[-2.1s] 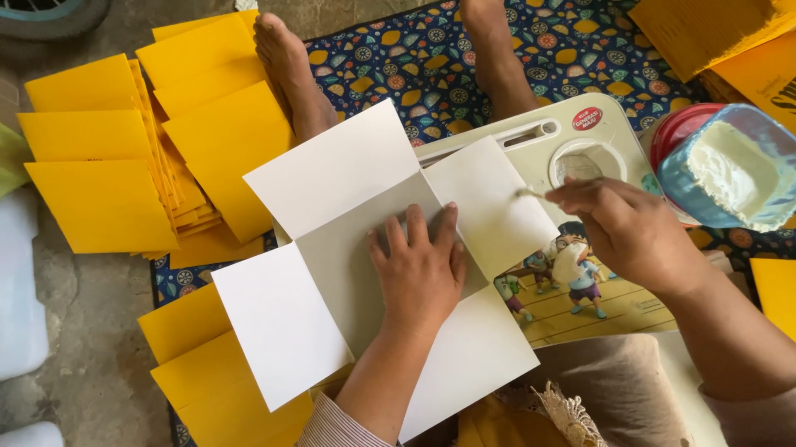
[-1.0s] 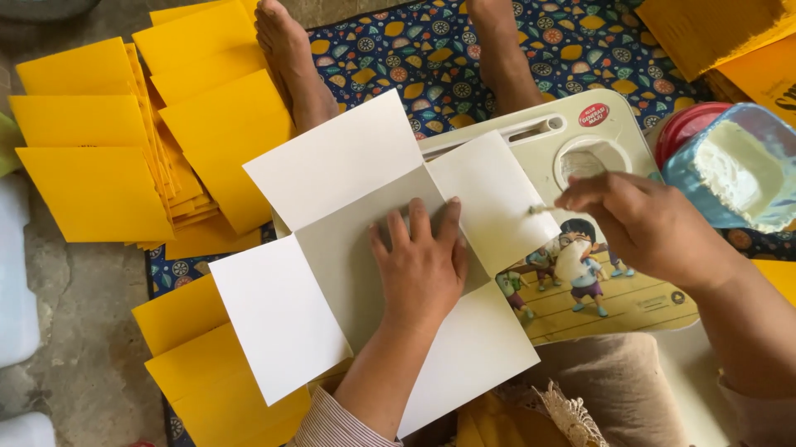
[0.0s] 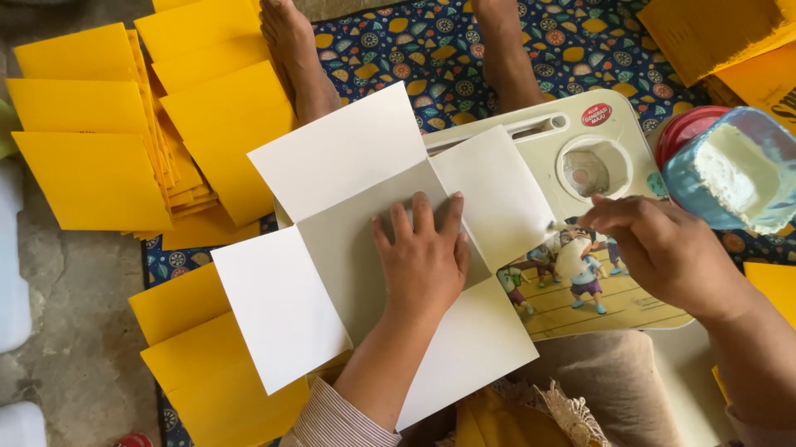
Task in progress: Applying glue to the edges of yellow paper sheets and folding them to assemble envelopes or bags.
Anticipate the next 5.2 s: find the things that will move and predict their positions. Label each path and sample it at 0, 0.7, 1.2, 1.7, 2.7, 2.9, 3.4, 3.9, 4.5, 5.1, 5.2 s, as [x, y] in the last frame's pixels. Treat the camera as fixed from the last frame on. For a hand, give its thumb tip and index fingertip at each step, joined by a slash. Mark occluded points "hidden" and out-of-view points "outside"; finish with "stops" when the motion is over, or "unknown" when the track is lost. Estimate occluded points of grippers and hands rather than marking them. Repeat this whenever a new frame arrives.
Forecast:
thin glue brush: [582, 221] [570, 248] [539, 258] [596, 225] [758, 199] [730, 212] [715, 195] [721, 202] [715, 202] [708, 214] [701, 215]
right hand: [614, 225]/[604, 215] [600, 242]/[604, 244] [568, 265]/[577, 259] [629, 232]/[642, 226] [764, 224]/[781, 221] [725, 242]/[740, 237] [691, 254]/[709, 238] [679, 272]/[696, 242] [678, 275]/[691, 231] [682, 269]/[683, 242] [670, 275]/[676, 244]

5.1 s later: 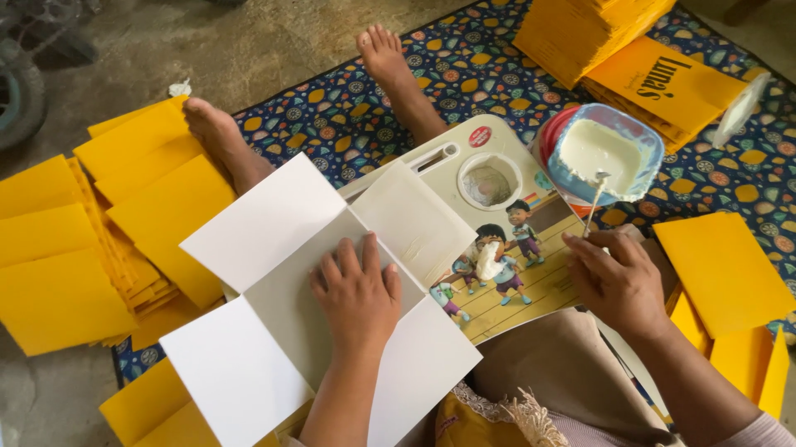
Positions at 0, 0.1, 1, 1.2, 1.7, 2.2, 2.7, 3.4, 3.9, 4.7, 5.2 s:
cross-shaped white and yellow paper sheet with grey card centre: [333, 298] [334, 295] [329, 298] [335, 294] [331, 307] [324, 307] [330, 296] [335, 286] [346, 285] stops
thin glue brush: [595, 205] [591, 206] [596, 215] [596, 215] [596, 215] [596, 215] [596, 215] [596, 215] [596, 215] [596, 215] [638, 156]
left hand: [388, 265]/[366, 235] [387, 266]/[365, 236] [376, 291]/[356, 259] [377, 294]/[352, 265] [301, 288]/[290, 253] [308, 288]/[299, 257] [332, 286]/[317, 262] [332, 279]/[322, 259] [344, 282]/[332, 257] [386, 297]/[375, 262] [372, 347]/[344, 316]
right hand: [580, 257]/[572, 235] [574, 265]/[567, 238] [424, 177]/[382, 188] [395, 192]/[353, 212] [363, 244]/[341, 227] [319, 329]/[314, 261] [339, 292]/[319, 261] [358, 269]/[342, 230] [366, 241]/[355, 207] [606, 252]/[590, 233] [675, 146]/[684, 147]

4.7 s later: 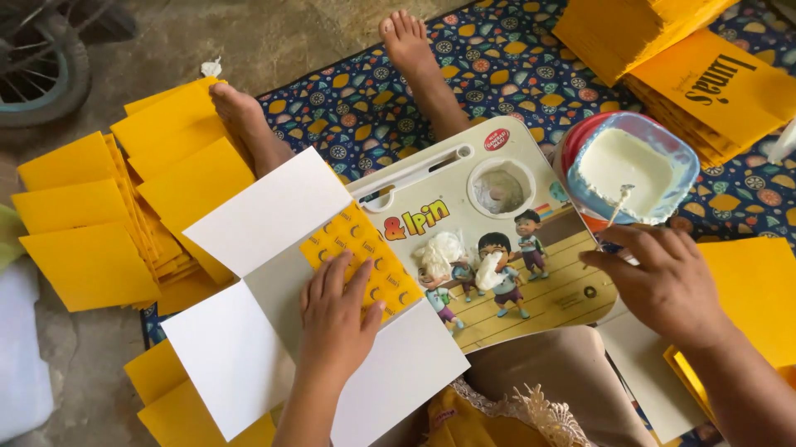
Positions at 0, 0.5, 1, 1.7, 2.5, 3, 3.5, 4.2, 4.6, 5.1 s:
cross-shaped white and yellow paper sheet with grey card centre: [333, 293] [328, 290] [311, 311] [286, 330] [276, 337] [275, 340] [276, 338] [324, 293] [334, 277] [340, 280]
thin glue brush: [612, 220] [650, 161] [528, 188] [290, 259] [235, 307] [280, 263] [236, 305] [679, 153] [672, 161] [695, 146]
left hand: [373, 305]/[362, 269] [357, 354]/[330, 322] [319, 355]/[307, 333] [309, 380]/[285, 368] [298, 389]/[274, 367] [295, 386]/[273, 373] [297, 386]/[271, 363] [334, 359]/[317, 333] [341, 344]/[325, 322] [346, 347]/[329, 326]
right hand: [604, 268]/[587, 246] [685, 155]/[694, 158] [525, 186]/[511, 169] [252, 278]/[247, 268] [181, 332]/[170, 329] [229, 294]/[216, 291] [192, 332]/[175, 334] [695, 178]/[718, 186] [720, 166]/[727, 160] [772, 154]/outside

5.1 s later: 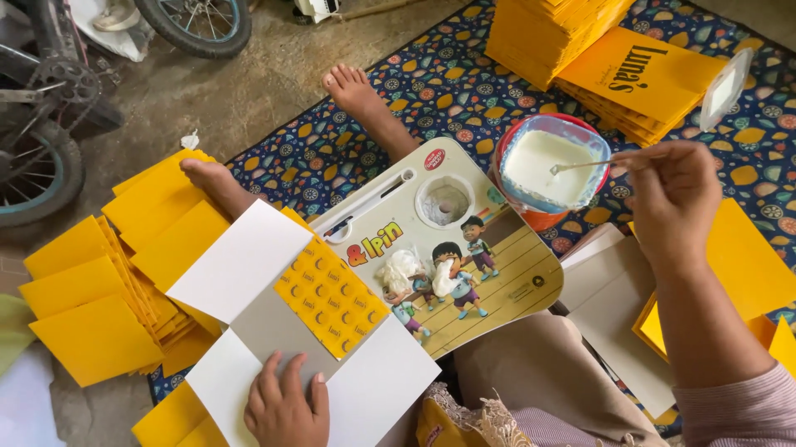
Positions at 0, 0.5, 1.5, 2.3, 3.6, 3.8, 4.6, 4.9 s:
cross-shaped white and yellow paper sheet with grey card centre: [308, 318] [297, 332] [275, 337] stops
thin glue brush: [595, 164] [484, 225] [245, 427] [218, 440] [163, 419] [139, 409] [166, 435] [142, 402]
left hand: [318, 381]/[301, 363] [298, 387]/[274, 371] [362, 417]/[326, 381] [370, 414]/[332, 370] [372, 414]/[327, 378] [371, 414]/[323, 385] [368, 418]/[339, 376] [368, 415]/[327, 378]
right hand: [633, 166]/[645, 158] [518, 214]/[516, 211] [263, 415]/[239, 422] [243, 422]/[207, 442] [172, 407]/[145, 423] [140, 401]/[123, 410] [184, 429]/[162, 444] [148, 393]/[132, 404]

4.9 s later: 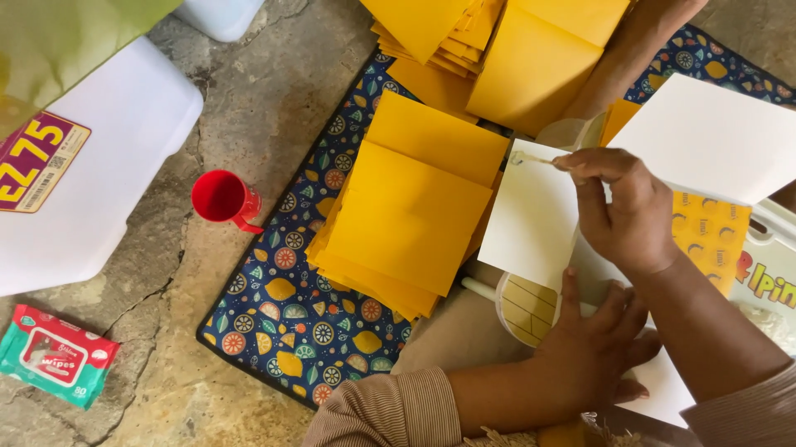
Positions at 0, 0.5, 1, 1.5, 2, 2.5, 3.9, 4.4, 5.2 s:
cross-shaped white and yellow paper sheet with grey card centre: [652, 242] [647, 238] [649, 246] [648, 247] [647, 245] [648, 248] [686, 252] [664, 261] [643, 258]
thin glue brush: [555, 163] [520, 272] [544, 175] [591, 196] [591, 291] [512, 253] outside hidden hidden
left hand: [638, 391]/[654, 331] [626, 374]/[625, 319] [635, 394]/[656, 334] [633, 390]/[645, 333] [635, 389]/[648, 327] [636, 390]/[645, 340] [667, 376]/[656, 317] [675, 395]/[647, 335] [533, 225]/[526, 187]
right hand: [580, 167]/[594, 168] [538, 294]/[551, 290] [568, 187]/[575, 183] [641, 200]/[660, 200] [629, 311]/[632, 302] [542, 276]/[551, 268] outside [666, 259]/[682, 219] [660, 261]/[681, 219]

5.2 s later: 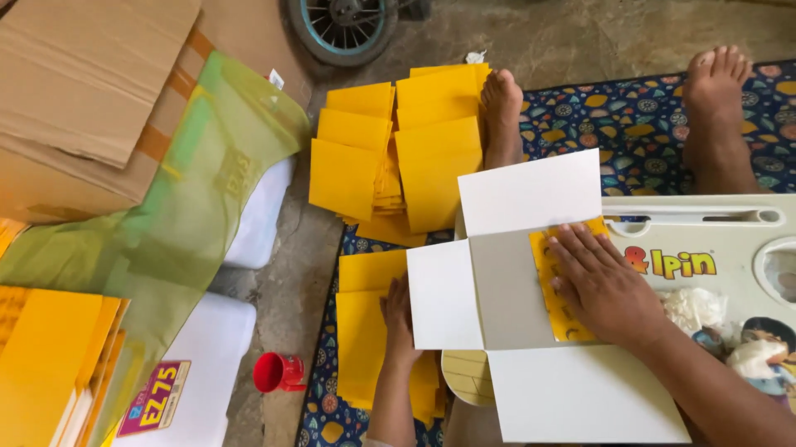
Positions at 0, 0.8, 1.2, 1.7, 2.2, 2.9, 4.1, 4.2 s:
left hand: [441, 301]/[426, 274] [524, 307]/[498, 247] [554, 308]/[509, 243] [552, 298]/[529, 248] [550, 301]/[540, 249] [547, 302]/[538, 246] [551, 302]/[530, 242] [551, 295]/[531, 240]
right hand: [555, 282]/[555, 240] [547, 293]/[550, 238] [534, 310]/[546, 234] [530, 304]/[544, 233] [530, 304]/[543, 234] [534, 302]/[544, 235] [739, 272]/[711, 226] outside

